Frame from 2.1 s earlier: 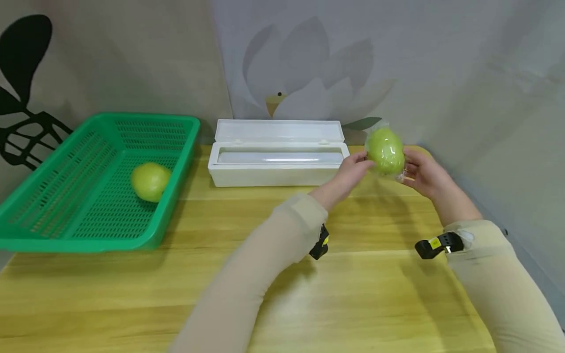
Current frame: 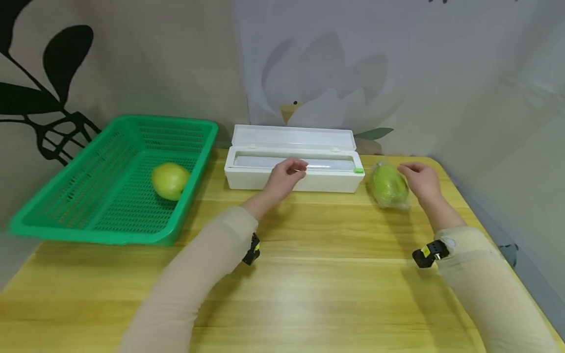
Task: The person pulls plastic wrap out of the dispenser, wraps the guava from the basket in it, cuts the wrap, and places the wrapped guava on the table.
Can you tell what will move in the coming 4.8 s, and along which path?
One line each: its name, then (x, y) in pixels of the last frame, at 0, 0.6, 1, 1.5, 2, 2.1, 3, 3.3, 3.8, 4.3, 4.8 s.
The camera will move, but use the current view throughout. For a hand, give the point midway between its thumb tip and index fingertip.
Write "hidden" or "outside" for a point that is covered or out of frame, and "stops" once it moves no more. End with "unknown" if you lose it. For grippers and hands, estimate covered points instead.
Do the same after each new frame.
clear plastic wrap sheet: hidden hidden (299, 168) (298, 168) (299, 167) (298, 167) (299, 160) (297, 160) (298, 160) (297, 157) hidden
left hand: (302, 170) (249, 158) (239, 166) (240, 167) (240, 165) (240, 165) (238, 153) (236, 153) (238, 152) (235, 144) unknown
right hand: (394, 165) (361, 163) (349, 170) (346, 171) (348, 170) (348, 170) (350, 154) (347, 152) (346, 151) (350, 145) unknown

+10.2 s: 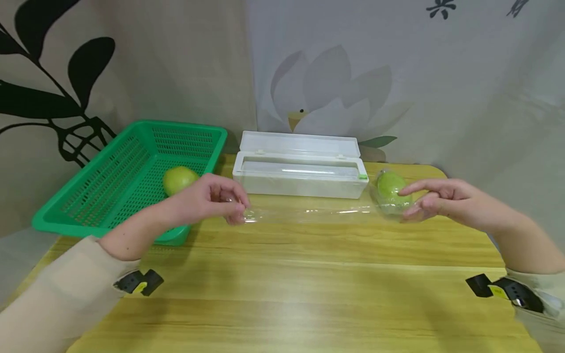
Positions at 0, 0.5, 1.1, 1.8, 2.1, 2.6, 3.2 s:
clear plastic wrap sheet: (313, 198) (306, 230) (302, 242) stops
left hand: (242, 211) (239, 262) (235, 295) (245, 261) (241, 264) (238, 237) (192, 139)
right hand: (407, 203) (385, 266) (361, 303) (351, 266) (352, 274) unknown

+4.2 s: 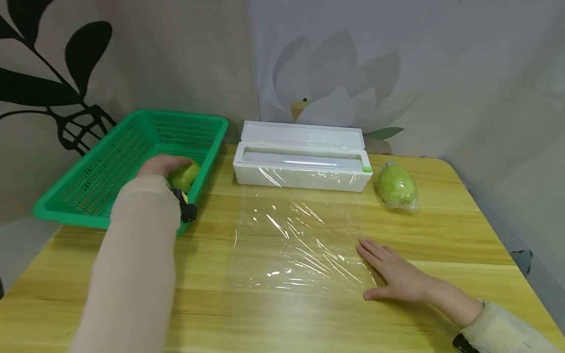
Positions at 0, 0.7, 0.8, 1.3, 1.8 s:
green guava: (183, 175) (177, 165) (176, 159) (181, 133) hidden
left hand: (175, 165) (171, 158) (168, 151) (173, 121) unknown

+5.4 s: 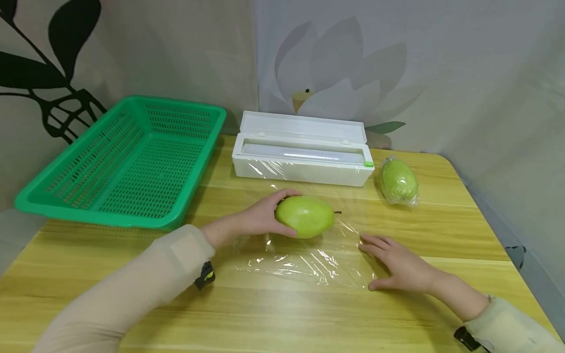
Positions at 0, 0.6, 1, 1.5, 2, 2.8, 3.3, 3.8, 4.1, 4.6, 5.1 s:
green guava: (305, 217) (302, 218) (302, 219) (302, 219) (302, 219) (302, 219) (296, 211) (297, 209) (294, 201) stops
clear plastic wrap sheet: (302, 235) (302, 235) (302, 235) (306, 234) (307, 228) (311, 216) (311, 208) (311, 202) (309, 199) (307, 197) (306, 196)
left hand: (295, 216) (291, 215) (270, 224) (240, 279) (240, 266) (245, 244) (243, 226) (241, 203) (241, 191) (242, 184) (245, 183)
right hand: (356, 265) (357, 262) (357, 278) (367, 291) (370, 282) (380, 251) (377, 230) (370, 208) (363, 199) (356, 195) (353, 196)

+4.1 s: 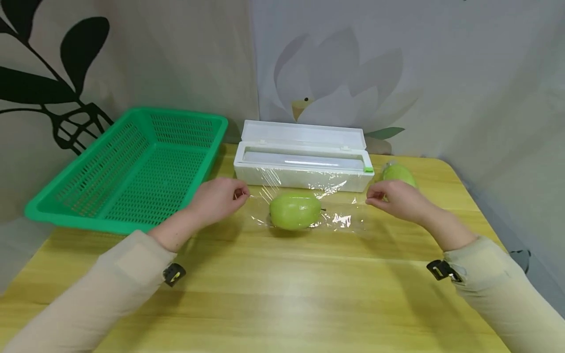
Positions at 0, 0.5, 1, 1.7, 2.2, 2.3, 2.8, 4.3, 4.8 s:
green guava: (295, 210) (295, 210) (295, 210) (295, 210) (295, 210) (295, 210) (295, 210) (293, 198) (292, 195)
clear plastic wrap sheet: (308, 204) (306, 203) (305, 201) (307, 200) (308, 199) (308, 199) (302, 199) (297, 196) (296, 193)
left hand: (242, 197) (243, 190) (246, 189) (246, 189) (245, 190) (245, 190) (246, 185) (283, 197) (281, 192)
right hand: (363, 204) (356, 199) (353, 200) (357, 199) (366, 198) (364, 198) (305, 207) (298, 201) (297, 197)

